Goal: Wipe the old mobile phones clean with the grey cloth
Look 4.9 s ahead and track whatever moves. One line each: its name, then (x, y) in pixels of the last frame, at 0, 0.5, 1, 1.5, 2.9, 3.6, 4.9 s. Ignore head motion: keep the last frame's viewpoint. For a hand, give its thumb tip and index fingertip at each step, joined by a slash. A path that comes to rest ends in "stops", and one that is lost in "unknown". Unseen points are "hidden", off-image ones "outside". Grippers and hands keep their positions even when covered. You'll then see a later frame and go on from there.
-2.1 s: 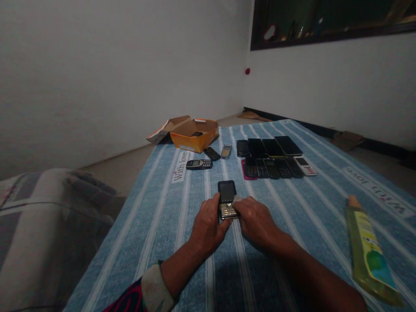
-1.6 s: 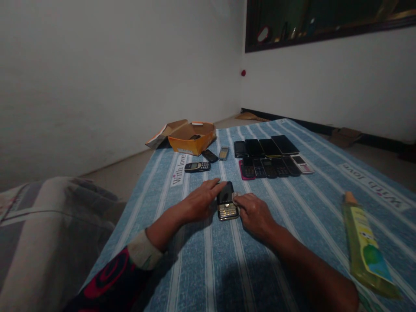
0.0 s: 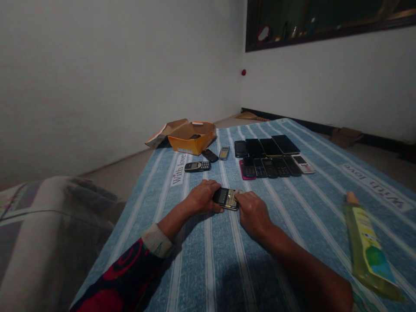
black and gold keypad phone: (226, 198) (226, 197) (226, 197) (226, 195) hidden (225, 196) (237, 197)
grey cloth: (237, 196) (236, 196) (235, 197) (235, 196) (236, 196) (235, 199) (224, 203)
right hand: (242, 202)/(234, 201) (243, 203)/(235, 199) (242, 207)/(234, 204) (242, 202)/(235, 198) (244, 200)/(238, 199) (243, 203)/(236, 205) (228, 206)/(225, 208)

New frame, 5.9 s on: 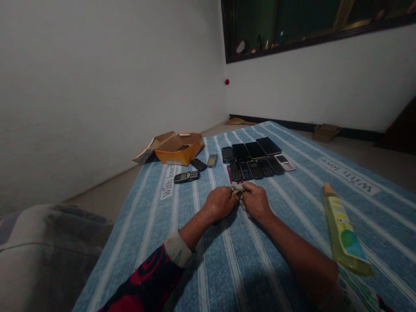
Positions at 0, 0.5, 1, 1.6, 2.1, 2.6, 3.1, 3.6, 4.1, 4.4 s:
black and gold keypad phone: (234, 195) (227, 201) (219, 204) (203, 215) (206, 209) (202, 219) (201, 223) (202, 221) (205, 217) (203, 215)
grey cloth: (240, 192) (242, 203) (233, 203) (218, 211) (215, 199) (223, 209) (220, 209) (222, 211) (224, 206) (227, 212)
left hand: (236, 195)/(232, 201) (227, 193)/(230, 193) (217, 203)/(218, 194) (198, 217)/(202, 210) (201, 215)/(199, 205) (190, 234)/(192, 226) (191, 236)/(191, 232) (191, 233)/(193, 234) (194, 228)/(196, 224) (193, 226)/(195, 223)
right hand: (244, 193)/(237, 193) (241, 194)/(236, 193) (235, 197)/(227, 199) (226, 215)/(221, 223) (226, 208)/(213, 211) (231, 210)/(224, 218) (227, 211)/(219, 216) (229, 212)/(224, 219) (231, 209)/(226, 216) (232, 208)/(229, 215)

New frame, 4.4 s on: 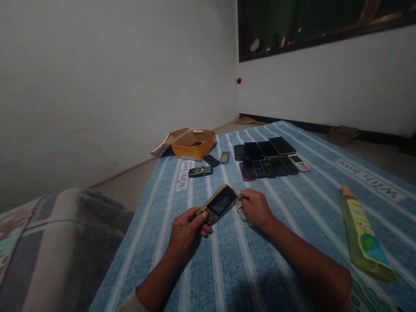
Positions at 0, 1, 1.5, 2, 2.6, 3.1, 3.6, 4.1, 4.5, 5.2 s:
black and gold keypad phone: (217, 205) (220, 208) (227, 218) (224, 219) (228, 215) (222, 220) (225, 219) (225, 215) stops
grey cloth: (240, 205) (235, 193) (238, 202) (233, 211) (216, 221) (223, 211) (233, 206) stops
left hand: (209, 214)/(210, 212) (213, 216)/(214, 216) (221, 236)/(215, 214) (221, 238)/(213, 208) (220, 236)/(213, 207) (220, 236)/(213, 207) (220, 236)/(213, 208) (223, 232)/(215, 209) (226, 229)/(217, 205) (226, 228)/(221, 211)
right hand: (245, 202)/(242, 208) (243, 198)/(233, 197) (250, 206)/(247, 212) (236, 217)/(233, 222) (219, 229)/(218, 228) (225, 219)/(224, 220) (235, 213)/(233, 214) (232, 217)/(232, 219) (235, 215)/(234, 215) (235, 215)/(233, 215)

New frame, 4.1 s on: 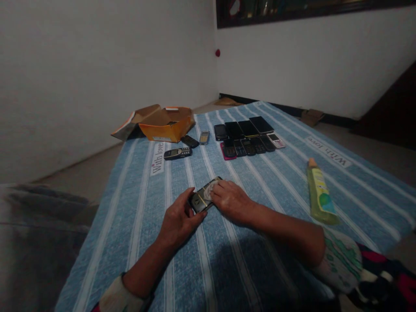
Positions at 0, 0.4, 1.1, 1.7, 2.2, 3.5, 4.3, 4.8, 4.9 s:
grey cloth: (211, 191) (213, 188) (210, 188) (207, 190) (206, 192) (205, 199) (201, 200) (203, 195) (209, 192)
left hand: (203, 212)/(195, 191) (207, 208)/(197, 187) (207, 208)/(201, 192) (207, 209)/(203, 194) (207, 210)/(203, 195) (201, 216)/(198, 194) stops
right hand: (212, 197)/(212, 199) (215, 195)/(215, 195) (215, 194)/(214, 195) (212, 197)/(208, 196) (211, 205)/(206, 201) (214, 208)/(200, 207) (204, 211)/(193, 214) (210, 203)/(199, 205) (216, 197)/(203, 198)

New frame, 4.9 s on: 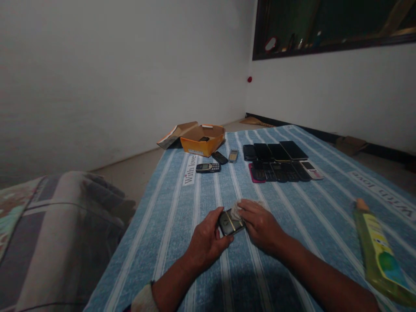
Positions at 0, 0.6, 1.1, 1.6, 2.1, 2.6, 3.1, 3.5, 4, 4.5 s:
black and gold keypad phone: (233, 219) (236, 217) (239, 217) (237, 216) (237, 216) (238, 214) (233, 217) (231, 213) (231, 207) (231, 206)
grey cloth: (239, 211) (238, 220) (251, 206) (241, 220) (248, 206) (257, 203) (245, 202) (242, 198) (248, 194) (249, 198)
left hand: (227, 237)/(225, 210) (228, 235)/(225, 210) (226, 237)/(227, 212) (226, 233)/(227, 216) (231, 233)/(228, 216) (232, 231)/(228, 218) (230, 226)/(229, 225) (226, 221)/(229, 214) (223, 219)/(220, 208) (219, 216)/(219, 208)
right hand: (246, 219)/(233, 216) (245, 234)/(233, 229) (262, 211)/(248, 205) (247, 230)/(235, 226) (258, 210)/(245, 206) (261, 203)/(253, 200) (254, 214)/(242, 209) (248, 209)/(236, 206) (253, 196)/(245, 191) (250, 197)/(244, 191)

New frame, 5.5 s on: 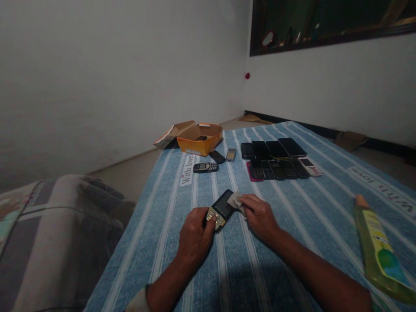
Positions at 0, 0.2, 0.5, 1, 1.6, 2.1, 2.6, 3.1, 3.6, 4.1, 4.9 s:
black and gold keypad phone: (220, 210) (221, 211) (223, 210) (221, 212) (221, 213) (217, 209) (216, 202) (220, 202) (222, 202) (223, 204) (210, 205)
grey cloth: (236, 202) (235, 203) (227, 217) (229, 206) (228, 194) (230, 193) (217, 200) (235, 192) (239, 197) (237, 204) (235, 206)
left hand: (213, 216)/(213, 215) (220, 222)/(215, 217) (220, 227)/(216, 212) (220, 228)/(215, 214) (219, 227)/(212, 208) (218, 217)/(206, 204) (215, 210)/(211, 212) (214, 210)/(210, 210) (215, 211)/(213, 212) (219, 216)/(213, 209) (212, 216)/(201, 204)
right hand: (245, 205)/(233, 202) (246, 206)/(234, 202) (232, 227)/(222, 224) (234, 211)/(225, 212) (236, 197)/(223, 194) (237, 194)/(226, 194) (219, 209)/(211, 206) (234, 188)/(229, 184) (234, 192)/(229, 187) (231, 192)/(230, 191) (233, 200)/(225, 197)

